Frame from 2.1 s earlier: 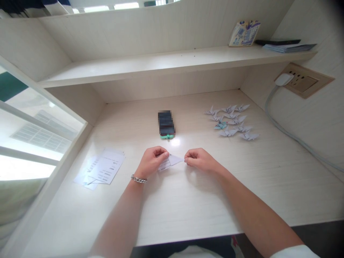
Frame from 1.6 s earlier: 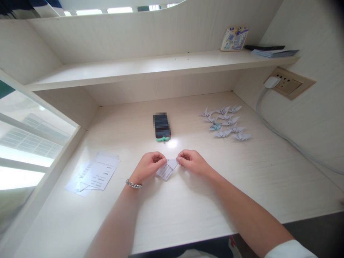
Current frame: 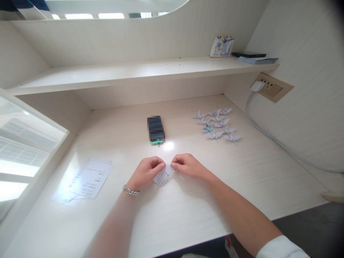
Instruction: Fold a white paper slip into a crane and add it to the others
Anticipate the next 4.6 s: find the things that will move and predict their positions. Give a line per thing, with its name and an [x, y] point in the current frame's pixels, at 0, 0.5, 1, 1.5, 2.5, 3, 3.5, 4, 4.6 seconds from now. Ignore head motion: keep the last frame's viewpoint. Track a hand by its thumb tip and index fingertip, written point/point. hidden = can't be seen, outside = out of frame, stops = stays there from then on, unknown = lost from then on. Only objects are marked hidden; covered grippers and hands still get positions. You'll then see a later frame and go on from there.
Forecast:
folded white paper slip: [163, 175] [161, 171] [165, 177] [166, 169] [161, 170] [163, 173] [167, 158] [168, 167] [164, 171]
left hand: [165, 164]/[166, 168] [159, 162]/[159, 167] [166, 168]/[168, 172] [159, 163]/[162, 164] [161, 162]/[161, 165] [162, 166]/[165, 162] [163, 161]/[165, 160] [163, 165]/[167, 165] [161, 164]/[164, 163]

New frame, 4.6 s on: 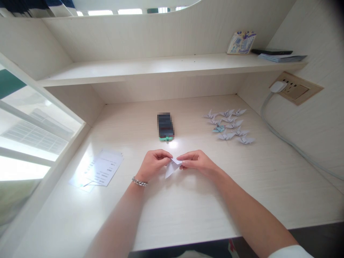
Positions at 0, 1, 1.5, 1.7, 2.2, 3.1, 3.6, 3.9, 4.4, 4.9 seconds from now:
left hand: [170, 159]/[173, 159] [175, 160]/[175, 157] [176, 163]/[176, 157] [176, 163]/[175, 157] [175, 161]/[175, 156] stops

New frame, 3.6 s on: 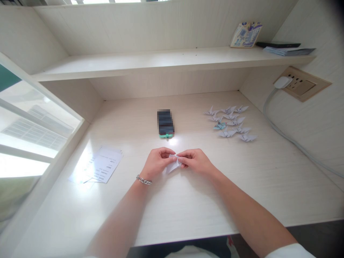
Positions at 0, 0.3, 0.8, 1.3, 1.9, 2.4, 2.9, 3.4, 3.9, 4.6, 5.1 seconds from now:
folded white paper slip: [173, 164] [173, 164] [172, 161] [171, 162] [173, 162] [174, 162] [175, 161] [177, 163] [178, 158] stops
left hand: [176, 158]/[176, 155] [176, 158]/[175, 154] [176, 157]/[176, 154] [176, 156]/[176, 157] [174, 155]/[174, 155] [174, 154]/[174, 157] [173, 150]/[175, 155] [176, 153]/[175, 158] [179, 161]/[177, 155] [178, 159]/[175, 153] [177, 155]/[176, 156]

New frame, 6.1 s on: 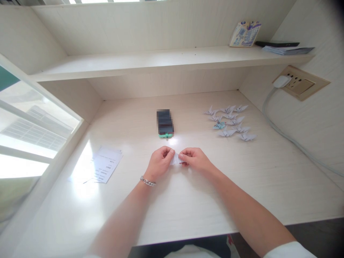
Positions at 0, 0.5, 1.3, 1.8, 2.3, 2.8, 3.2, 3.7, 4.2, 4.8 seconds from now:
folded white paper slip: [176, 161] [173, 154] [176, 160] [178, 162] [175, 161] [177, 162] [174, 158] [173, 156] [176, 161] [173, 157]
right hand: [180, 156]/[181, 160] [184, 150]/[184, 155] [181, 155]/[181, 159] [181, 156]/[181, 160] [181, 155]/[180, 159] [181, 155]/[180, 159] [181, 155]/[181, 159] [183, 153]/[182, 158] [181, 156]/[179, 159] [185, 159]/[183, 162]

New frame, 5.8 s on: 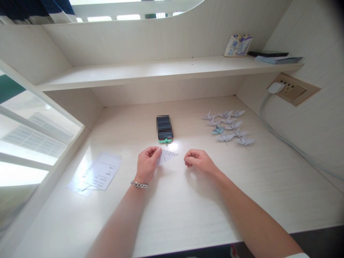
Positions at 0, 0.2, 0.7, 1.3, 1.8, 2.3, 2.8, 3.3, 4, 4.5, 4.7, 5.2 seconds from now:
folded white paper slip: [167, 156] [169, 156] [176, 171] [180, 169] [179, 159] [177, 156] [175, 159] [173, 158] [177, 158] [178, 157] [179, 157] [181, 158]
left hand: [162, 150]/[162, 151] [163, 151]/[163, 151] [174, 162]/[175, 164] [170, 166]/[177, 161] [173, 158]/[174, 155] [175, 159]/[173, 158] [177, 162]/[177, 159] [177, 161]/[176, 160] [175, 157]/[178, 158] [175, 157]/[178, 155] [177, 158]/[182, 155] [182, 165]/[183, 150]
right hand: [186, 160]/[185, 162] [185, 156]/[184, 158] [182, 160]/[182, 162] [186, 158]/[186, 162] [182, 155]/[181, 159] [181, 159]/[180, 158] [180, 162]/[177, 160] [180, 161]/[178, 161] [181, 160]/[179, 161] [181, 159]/[178, 160] [182, 160]/[177, 160] [186, 161]/[179, 155]

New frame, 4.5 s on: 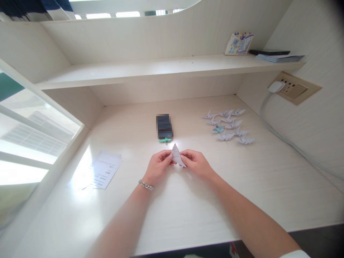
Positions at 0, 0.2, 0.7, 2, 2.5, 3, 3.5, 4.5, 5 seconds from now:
folded white paper slip: [177, 156] [179, 156] [181, 157] [184, 163] [185, 163] [180, 156] [181, 155] [177, 152] [176, 154]
left hand: [175, 156]/[178, 154] [177, 157]/[182, 154] [181, 163]/[183, 149] [177, 159]/[178, 160] [177, 159]/[177, 161] [173, 154]/[173, 156] [178, 162]/[177, 157] [177, 158]/[176, 158] [177, 158]/[177, 157]
right hand: [181, 158]/[177, 159] [181, 159]/[177, 159] [185, 159]/[179, 154] [181, 162]/[179, 159] [182, 162]/[179, 160] [188, 148]/[181, 153] [182, 155]/[182, 150] stops

